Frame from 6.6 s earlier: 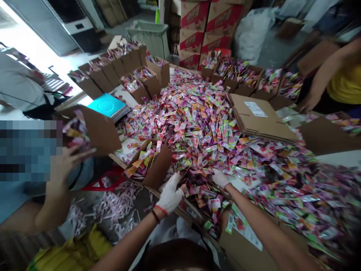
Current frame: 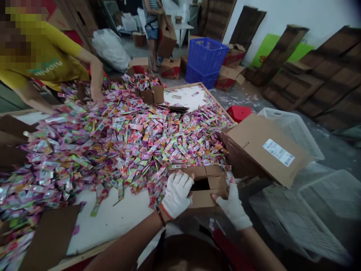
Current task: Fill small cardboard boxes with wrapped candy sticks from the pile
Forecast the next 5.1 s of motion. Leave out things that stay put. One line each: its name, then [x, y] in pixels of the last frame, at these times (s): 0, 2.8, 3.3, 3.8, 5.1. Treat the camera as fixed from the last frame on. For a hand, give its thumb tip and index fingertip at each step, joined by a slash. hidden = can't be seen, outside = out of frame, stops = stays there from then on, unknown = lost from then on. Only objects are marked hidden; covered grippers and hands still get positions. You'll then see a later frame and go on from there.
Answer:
small brown cardboard box: [204, 189] [103, 214] [95, 223] [83, 235] [86, 230]
left hand: [192, 194]/[195, 178] [88, 221]/[92, 218] unknown
right hand: [215, 192]/[232, 178] [130, 173]/[138, 169] [108, 189]/[111, 191] [102, 227]/[98, 228] [139, 178]/[139, 178]

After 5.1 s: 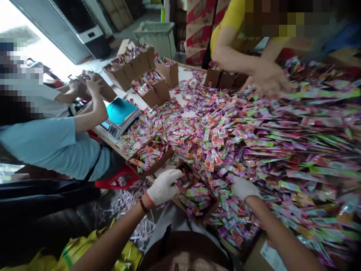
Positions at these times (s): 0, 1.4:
small brown cardboard box: [195, 193] [167, 161]
left hand: [180, 184]/[186, 175] [145, 152]/[144, 143]
right hand: [234, 183]/[230, 181] [177, 139]/[177, 140]

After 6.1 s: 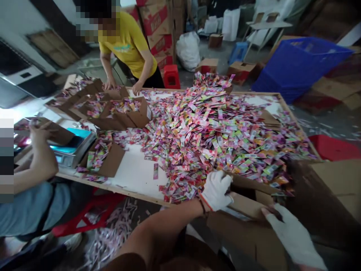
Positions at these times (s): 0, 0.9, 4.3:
small brown cardboard box: [250, 200] [249, 201] [143, 166]
left hand: [234, 196]/[231, 179] [241, 208]/[240, 190] [135, 160]/[137, 155]
right hand: [262, 208]/[266, 204] [250, 193]/[260, 191] unknown

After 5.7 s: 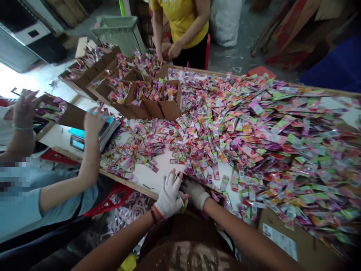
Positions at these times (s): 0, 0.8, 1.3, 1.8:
left hand: [187, 196]/[185, 177] [169, 170]/[170, 169] [189, 203]/[192, 197] [183, 187]/[185, 187]
right hand: [185, 196]/[177, 185] [222, 158]/[220, 153] [195, 198]/[191, 184] [203, 211]/[196, 212]

